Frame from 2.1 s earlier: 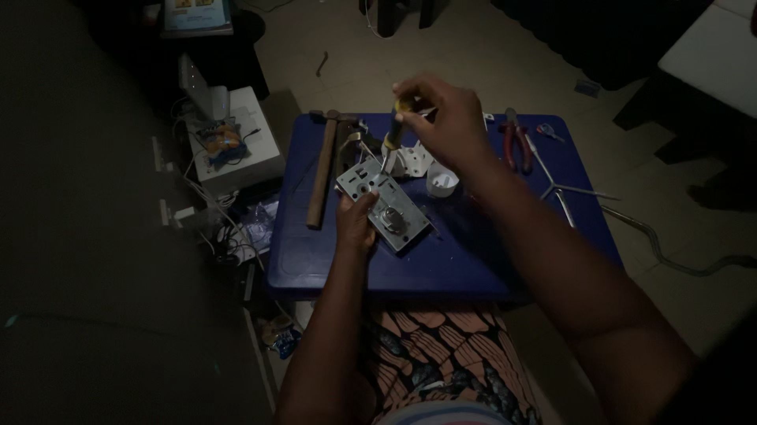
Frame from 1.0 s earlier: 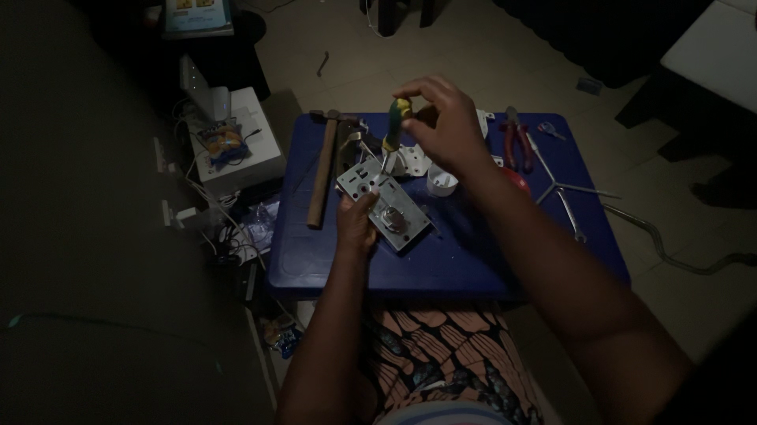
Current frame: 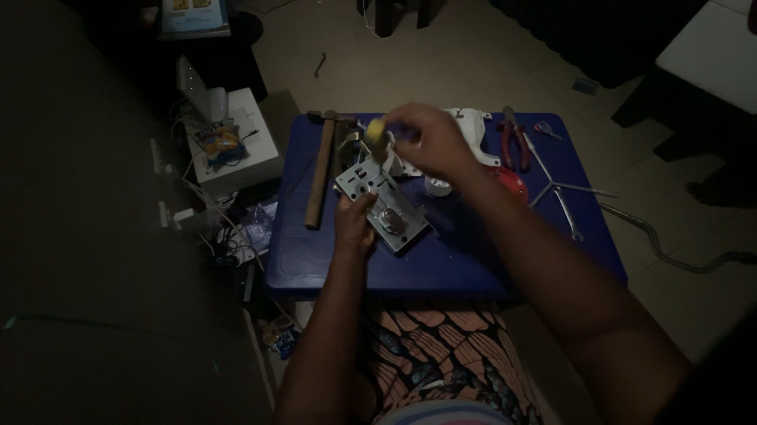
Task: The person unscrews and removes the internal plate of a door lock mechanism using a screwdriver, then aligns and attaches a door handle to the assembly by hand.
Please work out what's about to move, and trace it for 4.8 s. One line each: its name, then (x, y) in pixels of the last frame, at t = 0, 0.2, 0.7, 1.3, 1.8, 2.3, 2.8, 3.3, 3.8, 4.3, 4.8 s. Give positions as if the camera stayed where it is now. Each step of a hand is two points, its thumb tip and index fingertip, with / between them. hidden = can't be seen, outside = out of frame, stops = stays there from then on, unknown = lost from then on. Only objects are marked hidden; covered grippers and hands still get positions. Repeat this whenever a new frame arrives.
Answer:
green and yellow screwdriver: (380, 150) (358, 225) (349, 256) (365, 270) (410, 148) (409, 141) (404, 145) (386, 137) stops
right hand: (396, 145)/(384, 122) (394, 183)/(367, 152) (350, 255)/(342, 246) (366, 271)/(342, 266) (404, 158)/(411, 139) (402, 149)/(411, 130) (395, 155)/(402, 134) (372, 138)/(392, 118) (389, 124)/(405, 101) (389, 128)/(388, 114) (393, 133)/(395, 106)

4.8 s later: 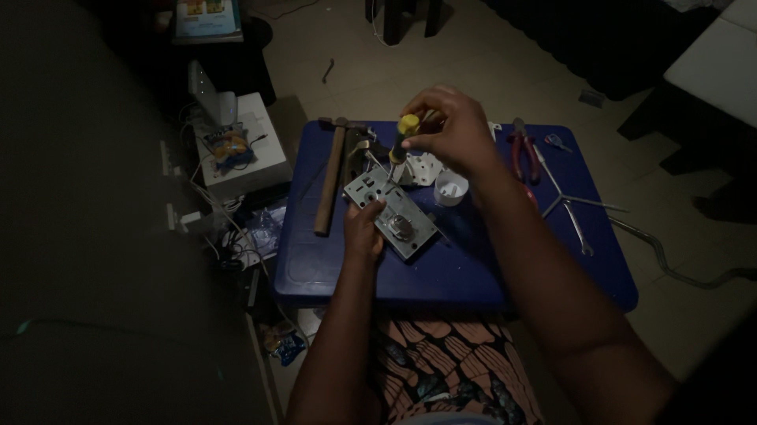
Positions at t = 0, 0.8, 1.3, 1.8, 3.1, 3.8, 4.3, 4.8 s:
green and yellow screwdriver: (399, 151) (400, 151) (400, 150) (400, 148) (404, 147) (396, 153) (399, 149) (418, 132)
right hand: (403, 144)/(407, 117) (413, 140)/(402, 115) (413, 135)/(410, 113) (408, 131)/(407, 110) (415, 127)/(415, 108) (413, 137)/(399, 111) (418, 127)/(405, 107) (441, 108)/(451, 83)

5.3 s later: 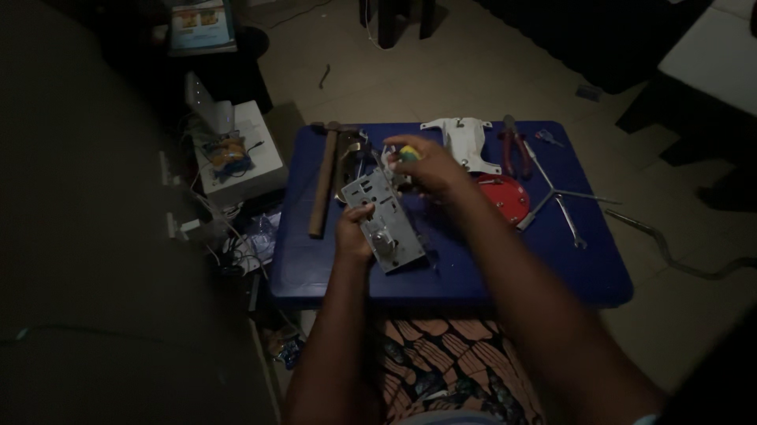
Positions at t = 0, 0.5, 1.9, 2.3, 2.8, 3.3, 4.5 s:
green and yellow screwdriver: (413, 175) (415, 182) (423, 198) (423, 199) (425, 196) (433, 199) (427, 203)
right hand: (394, 169)/(388, 142) (386, 171)/(385, 156) (391, 183)/(388, 159) (391, 185)/(388, 162) (389, 185)/(387, 153) (399, 190)/(393, 168) (404, 207)/(394, 185)

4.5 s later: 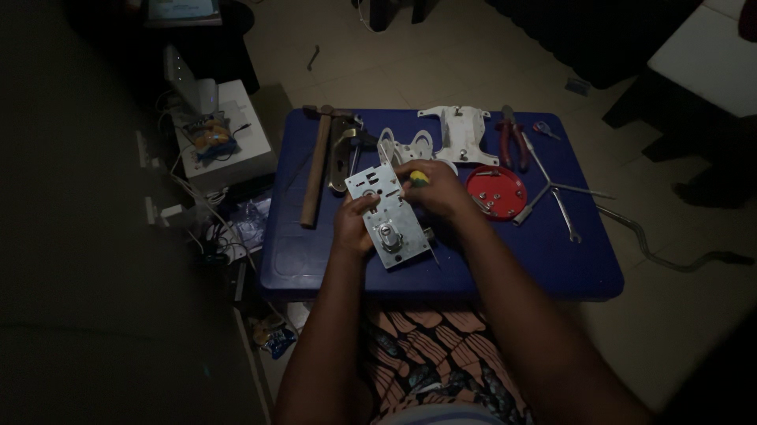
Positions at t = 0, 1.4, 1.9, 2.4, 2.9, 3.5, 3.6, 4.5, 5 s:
green and yellow screwdriver: (427, 194) (476, 166) (456, 178) (456, 166) (444, 161) (436, 154) (435, 154) (407, 145) (399, 149)
right hand: (404, 197)/(394, 174) (477, 139)/(483, 127) (477, 135)/(485, 136) (482, 126)/(488, 128) (459, 127)/(472, 128) (448, 118)/(461, 120) (447, 116)/(459, 119) (408, 131)/(403, 120) (395, 123)/(395, 115)

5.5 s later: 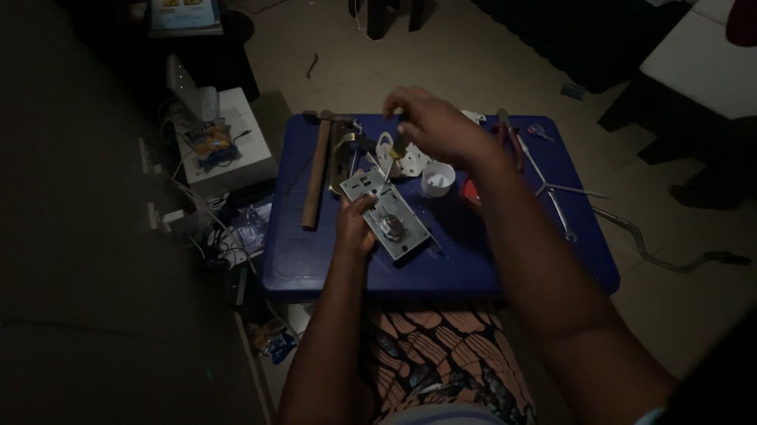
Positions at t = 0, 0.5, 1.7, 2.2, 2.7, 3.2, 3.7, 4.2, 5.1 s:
right hand: (395, 127)/(388, 114) (406, 121)/(400, 114) (413, 130)/(409, 114) (403, 120)/(409, 105) (407, 120)/(409, 89) (401, 124)/(407, 85) (399, 129)/(385, 103) (390, 144)/(375, 120) (413, 119)/(421, 103)

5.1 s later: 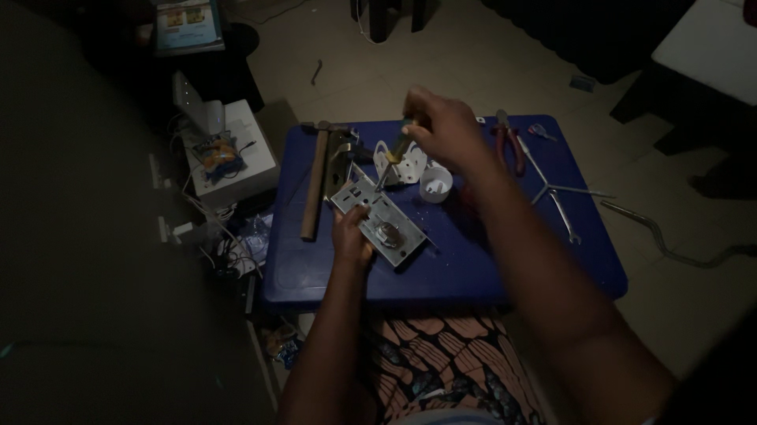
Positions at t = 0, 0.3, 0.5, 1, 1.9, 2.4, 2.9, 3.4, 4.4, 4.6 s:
green and yellow screwdriver: (394, 156) (383, 160) (382, 162) (383, 163) (388, 164) (392, 165) (402, 163) (434, 156) (424, 212) (423, 214)
left hand: (366, 211)/(350, 186) (367, 209)/(350, 184) (367, 208)/(351, 183) (366, 208)/(350, 183) (366, 212)/(353, 188) (365, 212)/(352, 186) (362, 210)/(345, 183) (365, 216)/(349, 180) (356, 217)/(351, 177) (348, 204)/(349, 179)
right hand: (403, 130)/(410, 113) (395, 146)/(377, 125) (384, 145)/(381, 133) (386, 156)/(377, 132) (386, 147)/(388, 126) (401, 164)/(395, 142) (403, 160)/(425, 148) (446, 148)/(457, 153) (435, 230)/(444, 207) (435, 233)/(443, 210)

